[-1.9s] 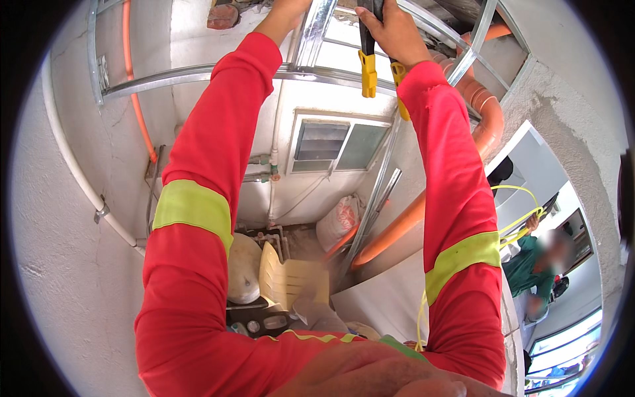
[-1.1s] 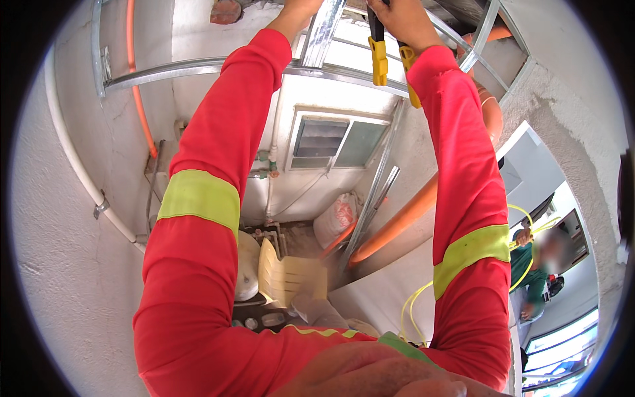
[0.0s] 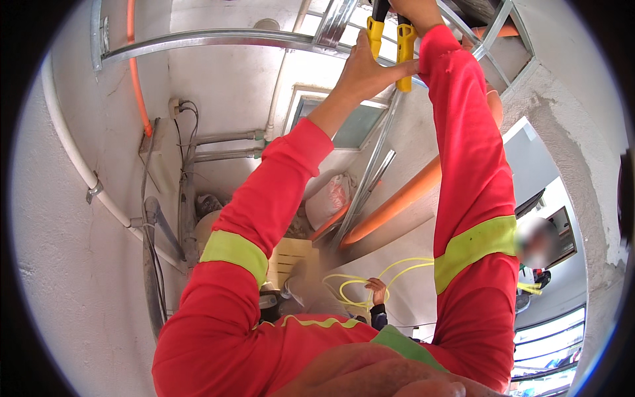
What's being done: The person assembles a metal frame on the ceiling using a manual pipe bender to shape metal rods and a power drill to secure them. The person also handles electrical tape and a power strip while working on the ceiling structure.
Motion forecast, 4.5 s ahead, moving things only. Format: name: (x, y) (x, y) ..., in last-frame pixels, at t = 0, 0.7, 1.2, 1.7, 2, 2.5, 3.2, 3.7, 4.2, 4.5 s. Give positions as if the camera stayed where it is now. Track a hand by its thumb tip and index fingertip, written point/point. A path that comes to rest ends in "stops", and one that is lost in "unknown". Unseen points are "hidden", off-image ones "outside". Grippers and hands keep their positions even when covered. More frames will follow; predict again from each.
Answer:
black hand riveter with yellow grips: (390, 22) (345, 18) (357, 11) (367, 37) (372, 16) (370, 18) (357, 9) (372, 13) (359, 17) (360, 38)
left hand: (415, 71)/(367, 36) (351, 40)/(346, 26) (342, 17)/(345, 24) (354, 25)/(358, 33) (388, 69)/(357, 37) (374, 60)/(357, 34) (331, 33)/(337, 33) (348, 39)/(343, 45) (353, 62)/(342, 46) (339, 85)/(335, 68)

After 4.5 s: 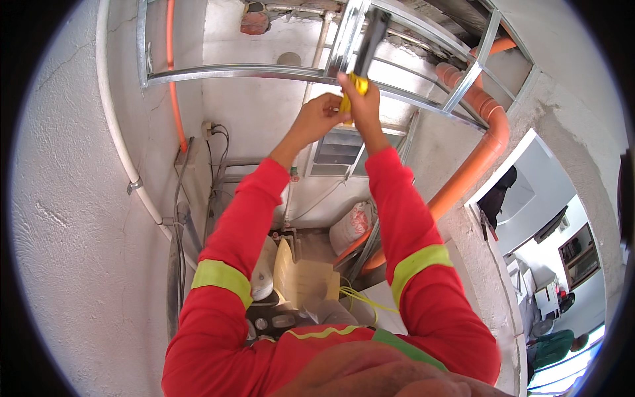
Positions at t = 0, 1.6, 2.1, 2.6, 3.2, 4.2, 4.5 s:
black hand riveter with yellow grips: (361, 69) (384, 266) (489, 248) (503, 295) (506, 283) (521, 251) (521, 251)
right hand: (339, 81)/(342, 87) (380, 263)/(380, 267) (480, 269)/(479, 270) (496, 305)/(501, 301) (502, 291)/(512, 290) (438, 95)/(455, 95) (437, 93)/(454, 93)

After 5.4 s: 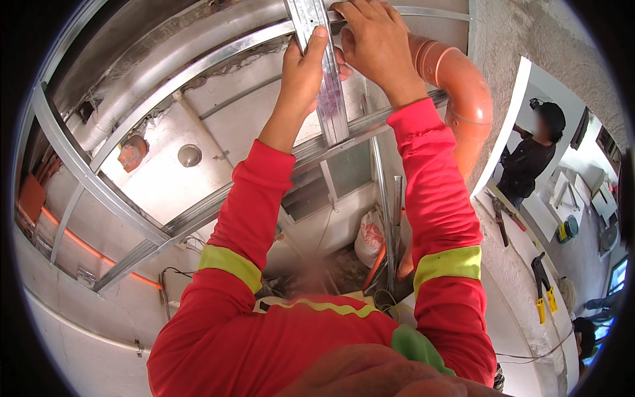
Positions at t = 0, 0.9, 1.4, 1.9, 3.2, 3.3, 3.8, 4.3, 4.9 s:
black hand riveter with yellow grips: (543, 286) (543, 286) (542, 278) hidden (375, 295) (365, 290) (302, 275) (317, 276) (337, 272)
left hand: (322, 27)/(332, 38) (281, 24)/(287, 26) unknown
right hand: (353, 28)/(346, 7) (514, 226)/(526, 223) (541, 280)/(545, 274) (567, 252)/(573, 258) (383, 302)/(388, 297) (383, 319)/(388, 314) (382, 369)/(383, 369) (375, 361)/(375, 364) (371, 380)/(373, 382)

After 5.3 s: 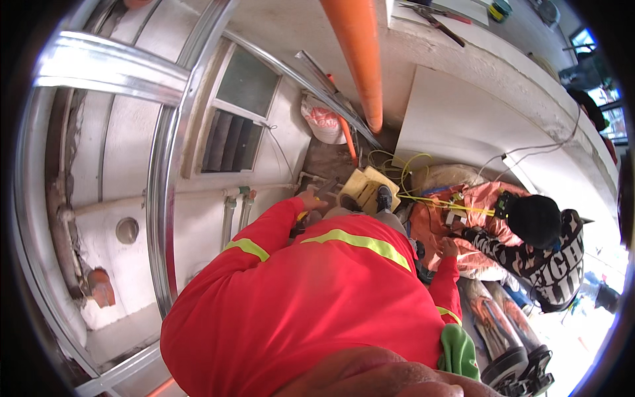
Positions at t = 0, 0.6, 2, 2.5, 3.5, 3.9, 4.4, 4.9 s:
black hand riveter with yellow grips: (303, 203) hidden (339, 175) (357, 164) (332, 146) (333, 138) (331, 130) (351, 115)
small metal rivet: hidden hidden hidden (422, 155) (359, 86) hidden hidden hidden
left hand: (327, 205)/(316, 197) (302, 220)/(293, 216) (342, 187)/(336, 179) (353, 179)/(363, 166) (323, 144)/(342, 141) (322, 138)/(338, 137) (319, 127)/(342, 124) (330, 109)/(356, 114)
right hand: (444, 239)/(443, 238) (439, 225)/(439, 225) (478, 289)/(482, 285) (429, 166)/(426, 157) (365, 80)/(364, 76) (361, 75)/(360, 71) (358, 67)/(358, 58) (367, 100)/(342, 105)

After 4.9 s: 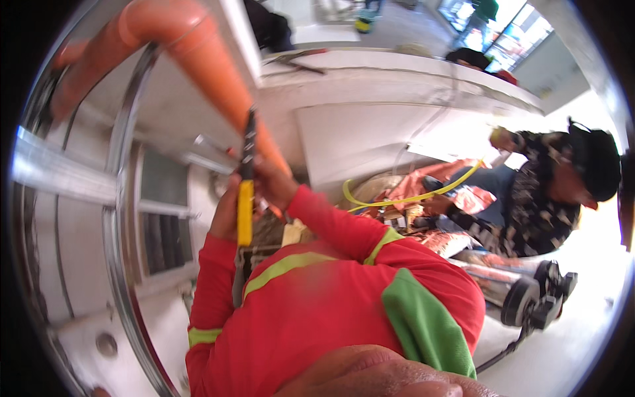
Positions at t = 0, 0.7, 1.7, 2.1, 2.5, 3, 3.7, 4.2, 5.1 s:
black hand riveter with yellow grips: (247, 177) (248, 173) (99, 133) (87, 128) (82, 112) (88, 107) (93, 94) (89, 111) (81, 130)
left hand: (228, 177)/(251, 174) (236, 209)/(230, 199) unknown
right hand: (256, 159)/(239, 171) (266, 179)/(258, 169) (66, 113)/(62, 101) (51, 128)/(56, 115) (57, 150)/(56, 96) (46, 130)/(60, 103) (46, 131)/(62, 89) (44, 136)/(68, 105) (38, 179)/(54, 125)

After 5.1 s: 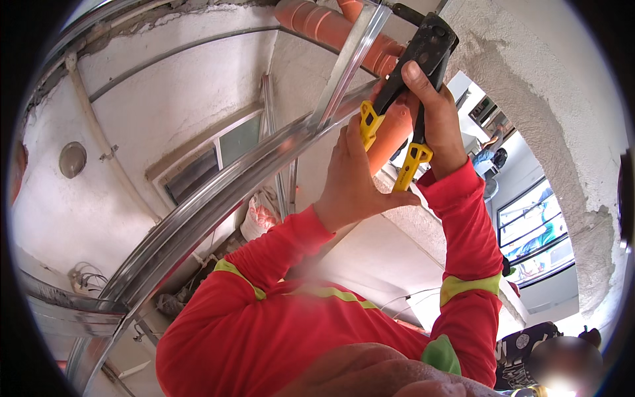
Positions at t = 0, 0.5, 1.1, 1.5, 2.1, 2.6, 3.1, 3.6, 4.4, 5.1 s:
black hand riveter with yellow grips: (409, 97) (403, 98) (402, 103) (401, 100) (380, 99) (390, 99) (387, 95) (382, 92) (357, 221) (368, 240)
left hand: (411, 196)/(357, 112) (373, 133)/(378, 123) (369, 133)/(377, 136) (403, 206)/(352, 125) (363, 164)/(346, 124) (348, 138)/(349, 130) (388, 208)/(340, 129) (380, 194)/(344, 133) (335, 254)/(336, 218) (348, 265)/(350, 246)
right hand: (404, 69)/(392, 58) (404, 63)/(392, 58) (408, 156)/(404, 120) (414, 156)/(375, 95) (355, 137)/(357, 115) (400, 175)/(399, 130) (380, 164)/(355, 111) (362, 148)/(340, 126) (337, 251)/(338, 223) (361, 242)/(362, 233)

